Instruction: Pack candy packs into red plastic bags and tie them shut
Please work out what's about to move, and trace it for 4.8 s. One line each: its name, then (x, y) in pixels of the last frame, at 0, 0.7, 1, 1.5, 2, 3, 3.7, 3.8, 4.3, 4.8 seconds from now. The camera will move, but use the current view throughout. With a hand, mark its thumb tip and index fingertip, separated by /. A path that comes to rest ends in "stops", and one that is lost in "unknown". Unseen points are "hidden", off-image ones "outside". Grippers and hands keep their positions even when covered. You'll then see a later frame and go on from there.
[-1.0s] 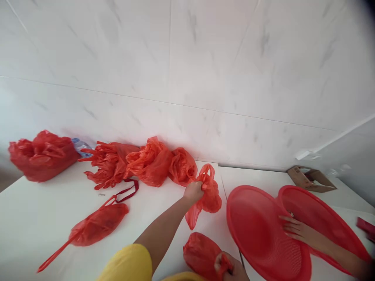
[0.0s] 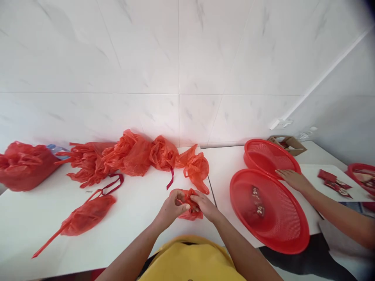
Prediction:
red plastic bag: (190, 206) (192, 210) (190, 212) (187, 212) (186, 214) (97, 217) stops
red plastic bag: (197, 169) (197, 169) (197, 169) (197, 169) (197, 169) (197, 169) (183, 211) (184, 210) (197, 207) (192, 187)
left hand: (191, 206)/(186, 201) (190, 198)/(190, 200) (186, 197)/(182, 206) (179, 206)/(180, 201) (170, 226)/(169, 205) (145, 210)/(147, 196) (168, 195)/(166, 196) (164, 196)/(163, 196) (181, 219)/(183, 214) (169, 205)/(168, 204)
right hand: (191, 197)/(191, 200) (197, 195)/(189, 202) (192, 204)/(189, 199) (193, 197)/(189, 194) (196, 208)/(199, 202) (198, 193)/(198, 185) (196, 219)/(195, 207) (197, 213)/(197, 212) (210, 201)/(210, 203) (221, 199)/(222, 198)

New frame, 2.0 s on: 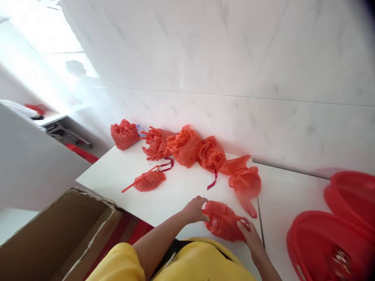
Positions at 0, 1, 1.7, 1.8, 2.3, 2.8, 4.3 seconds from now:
red plastic bag: (223, 221) (154, 183) stops
red plastic bag: (246, 184) (246, 184) (224, 216) (226, 216) (239, 221) (238, 197) (229, 220)
left hand: (208, 222)/(210, 203) (190, 196)/(193, 185) (214, 193)/(211, 193) (211, 192)/(208, 191) (219, 223)/(222, 219) (211, 203)/(211, 201) (211, 192)/(213, 191)
right hand: (238, 221)/(241, 216) (245, 207)/(245, 198) (241, 233)/(240, 220) (243, 228)/(242, 226) (261, 224)/(260, 225) (283, 229)/(281, 229) unknown

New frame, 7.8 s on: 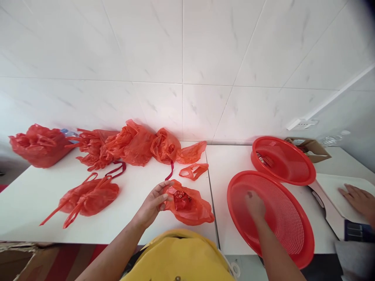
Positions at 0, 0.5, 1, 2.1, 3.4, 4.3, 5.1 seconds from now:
red plastic bag: (190, 206) (185, 205) (177, 199) (177, 223) (182, 213) (160, 207) (119, 193)
torn scrap of red plastic: (193, 171) (193, 171) (193, 171) (193, 171) (193, 171) (193, 171) (180, 191)
red candy packs: (182, 198) (174, 201) (165, 202) hidden hidden hidden hidden
left hand: (169, 194)/(171, 182) (162, 193)/(166, 182) (145, 189)/(150, 177) (168, 214)/(172, 207) (152, 217)/(156, 213) (147, 208)/(152, 208) (151, 194)/(155, 182)
right hand: (248, 193)/(246, 192) (188, 207)/(183, 193) (206, 205)/(210, 211) (175, 195)/(171, 209) (189, 203)/(189, 199) (194, 186)/(198, 178) (188, 191)/(185, 190)

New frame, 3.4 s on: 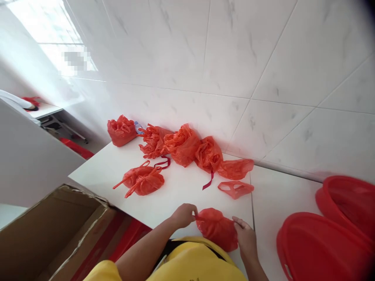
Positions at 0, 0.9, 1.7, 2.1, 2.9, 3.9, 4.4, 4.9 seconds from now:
red plastic bag: (217, 228) (195, 212) (163, 183) stops
torn scrap of red plastic: (236, 189) (236, 189) (220, 203) (225, 212) (207, 199) (208, 199) hidden hidden
left hand: (195, 220)/(199, 217) (191, 208)/(195, 210) (198, 197)/(202, 186) (226, 239)/(238, 209) (211, 190)/(216, 192) unknown
right hand: (234, 222)/(232, 218) (240, 205)/(244, 197) (231, 208)/(228, 206) (224, 219)/(220, 211) (205, 208)/(208, 189) (197, 195)/(199, 182) (204, 201)/(202, 189) (231, 207)/(227, 197)

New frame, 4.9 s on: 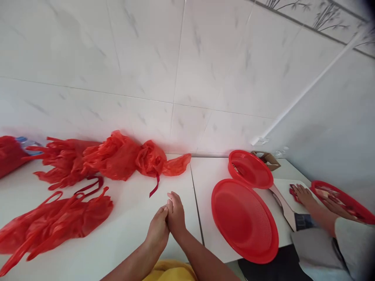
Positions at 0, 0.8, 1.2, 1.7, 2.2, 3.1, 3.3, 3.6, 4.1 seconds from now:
red plastic bag: (176, 165) (176, 165) (176, 165) (176, 165) (180, 172) (176, 196) (182, 185) (171, 208) (172, 211)
right hand: (170, 202)/(167, 195) (203, 161)/(200, 160) unknown

